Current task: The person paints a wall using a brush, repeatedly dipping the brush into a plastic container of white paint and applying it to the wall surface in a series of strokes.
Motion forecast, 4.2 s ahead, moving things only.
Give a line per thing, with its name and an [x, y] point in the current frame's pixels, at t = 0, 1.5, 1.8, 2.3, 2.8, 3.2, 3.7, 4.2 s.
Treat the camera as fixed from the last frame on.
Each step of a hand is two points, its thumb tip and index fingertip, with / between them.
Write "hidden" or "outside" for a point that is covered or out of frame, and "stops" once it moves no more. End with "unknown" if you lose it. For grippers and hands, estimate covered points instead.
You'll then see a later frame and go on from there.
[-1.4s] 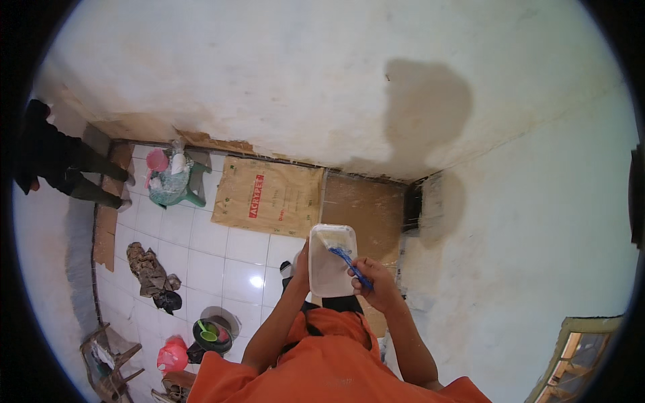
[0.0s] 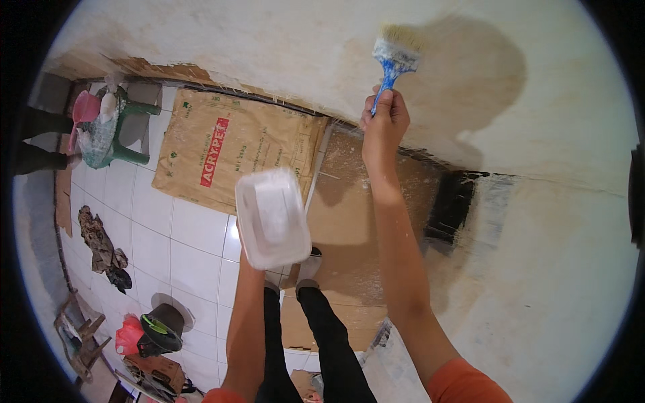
blue-handled paintbrush: [392, 69] [396, 68] [411, 76] [419, 90] [392, 103] [431, 50] [355, 103] [481, 36]
white plastic paint container: [273, 218] [283, 327] [299, 331] [314, 329] [313, 326] [313, 330] [307, 328] [304, 329]
left hand: [250, 203]/[274, 191] [261, 312]/[286, 307] [279, 317]/[301, 308] [293, 319]/[313, 307] [293, 316]/[314, 303] [293, 318]/[314, 307] [287, 313]/[307, 303] [281, 317]/[296, 307]
right hand: [390, 92]/[374, 96] [394, 87]/[381, 90] [402, 96]/[388, 99] [419, 102]/[406, 108] [388, 111]/[378, 118] [424, 66]/[408, 71] [357, 106]/[349, 111] [460, 61]/[441, 62]

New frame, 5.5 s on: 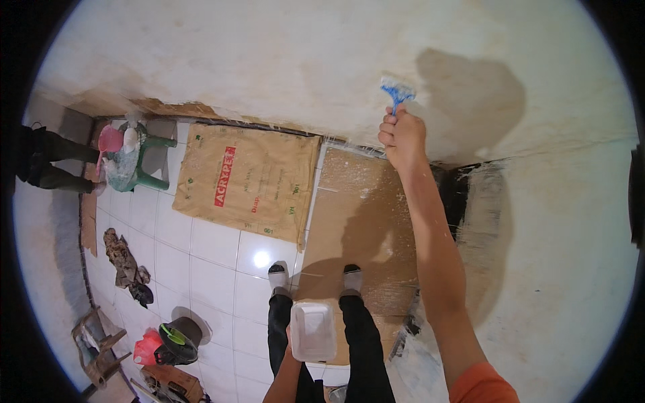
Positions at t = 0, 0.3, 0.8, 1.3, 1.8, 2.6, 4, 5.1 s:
blue-handled paintbrush: [398, 96] [438, 65] [421, 105] [435, 257] [392, 243] [416, 231] [427, 59] [379, 117]
white plastic paint container: [313, 331] [317, 328] [326, 313] [380, 246] [387, 259] [384, 240] [307, 307] [303, 319]
left hand: [293, 318]/[309, 311] [298, 314]/[318, 308] [300, 304]/[322, 292] [349, 226]/[368, 220] [353, 235]/[381, 228] [350, 221]/[377, 212] [281, 301]/[297, 285] [278, 309]/[299, 299]
right hand: [398, 104]/[386, 111] [432, 85]/[415, 92] [423, 115]/[415, 121] [467, 281]/[463, 259] [416, 279]/[409, 250] [437, 245]/[441, 238] [420, 88]/[403, 98] [375, 134]/[368, 141]

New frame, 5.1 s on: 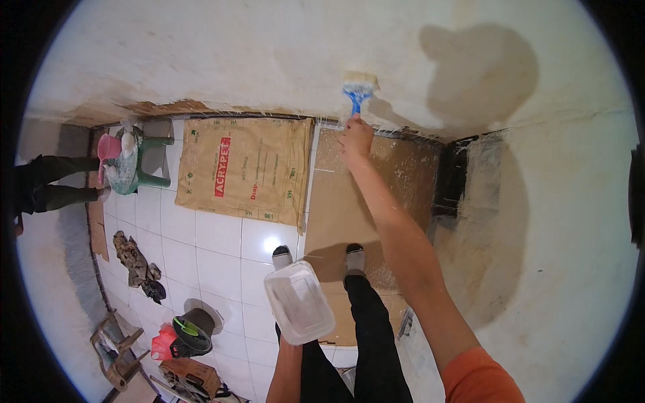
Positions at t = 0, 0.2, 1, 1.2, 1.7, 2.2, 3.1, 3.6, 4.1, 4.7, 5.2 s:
blue-handled paintbrush: [358, 96] [390, 86] [424, 70] [505, 15] [383, 98] [358, 55] [310, 106] [267, 58] [212, 15] [283, 70] [316, 74]
white plastic paint container: [299, 302] [297, 304] [310, 298] [306, 298] [293, 304] [285, 301] [270, 298] [260, 294] [233, 293] [230, 300] [279, 299]
left hand: [275, 294]/[295, 283] [273, 296]/[293, 284] [283, 292]/[301, 277] [283, 291]/[301, 277] [270, 299]/[287, 284] [263, 292]/[281, 277] [247, 287]/[264, 276] [236, 284]/[257, 272] [219, 281]/[232, 265] [210, 290]/[229, 277] [254, 287]/[275, 274]
right hand: [355, 113]/[349, 121] [392, 103]/[386, 109] [425, 88]/[417, 98] [490, 53]/[478, 62] [385, 111]/[378, 122] [359, 80]/[348, 96] [313, 113]/[308, 123] [265, 81]/[259, 99] [213, 51]/[203, 70] [283, 87]/[275, 96] [318, 94]/[314, 106]

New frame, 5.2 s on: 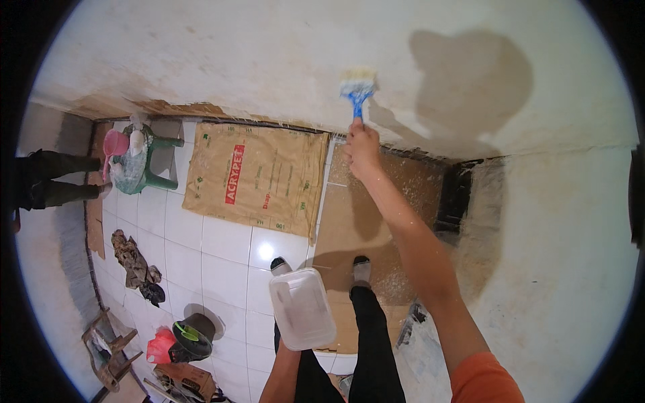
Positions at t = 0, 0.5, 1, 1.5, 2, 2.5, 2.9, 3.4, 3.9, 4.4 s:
blue-handled paintbrush: [358, 98] [466, 80] [438, 119] [421, 141] [482, 128] [502, 136] [468, 144] [556, 129] [498, 146] [499, 156]
white plastic paint container: [302, 308] [304, 311] [316, 311] [334, 307] [341, 311] [353, 309] [361, 303] [361, 309] [357, 310] [364, 309]
left hand: [279, 296]/[299, 284] [284, 300]/[303, 290] [299, 300]/[315, 290] [317, 295]/[335, 285] [322, 303]/[338, 291] [335, 299]/[350, 288] [344, 295]/[358, 282] [344, 293]/[361, 282] [337, 295]/[353, 284] [346, 296]/[364, 283]
right hand: [358, 117]/[354, 128] [460, 111]/[447, 125] [442, 134]/[434, 144] [425, 148]/[416, 157] [481, 147]/[472, 155] [504, 152]/[499, 161] [469, 157]/[462, 165] [544, 149]/[540, 156] [500, 157]/[496, 166] [498, 168]/[493, 175]

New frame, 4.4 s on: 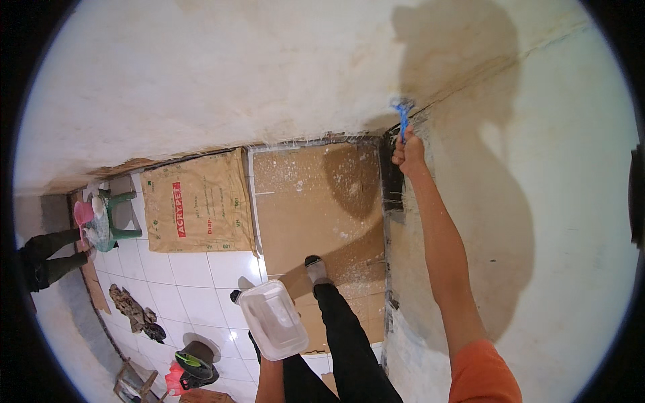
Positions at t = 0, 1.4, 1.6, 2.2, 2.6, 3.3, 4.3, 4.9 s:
blue-handled paintbrush: [404, 112] [302, 84] [297, 136] [255, 111] [225, 120] [188, 124] [126, 120] [138, 144]
white plastic paint container: [272, 319] [252, 332] [247, 334] [245, 337] [236, 336] [217, 337] [190, 334] [174, 334]
left hand: [249, 309]/[269, 294] [228, 326]/[244, 311] [225, 328]/[242, 313] [221, 330]/[239, 316] [215, 331]/[230, 318] [201, 328]/[214, 317] [172, 329]/[188, 318] [162, 325]/[175, 314]
right hand: [409, 127]/[402, 138] [309, 105]/[295, 127] [304, 141]/[298, 156] [258, 129]/[254, 148] [235, 133]/[231, 153] [198, 133]/[194, 153] [135, 139]/[135, 159] [147, 149]/[144, 163]

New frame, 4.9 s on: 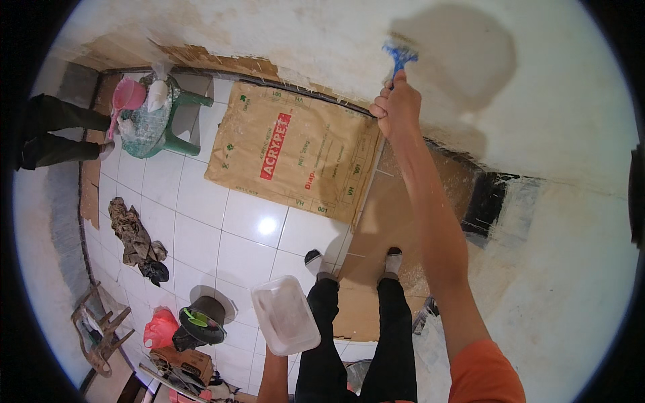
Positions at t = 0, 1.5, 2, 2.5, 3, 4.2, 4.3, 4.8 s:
blue-handled paintbrush: [400, 58] outside hidden outside outside outside [442, 2] [379, 16]
white plastic paint container: [285, 315] [363, 355] outside outside [454, 368] [225, 320] [224, 316] [242, 311]
left hand: [264, 301]/[291, 287] [292, 336]/[337, 312] outside outside [396, 379]/[455, 326] [180, 315]/[207, 284] [181, 313]/[207, 281] [201, 312]/[227, 280]
right hand: [403, 72]/[395, 85] outside/[417, 395] unknown

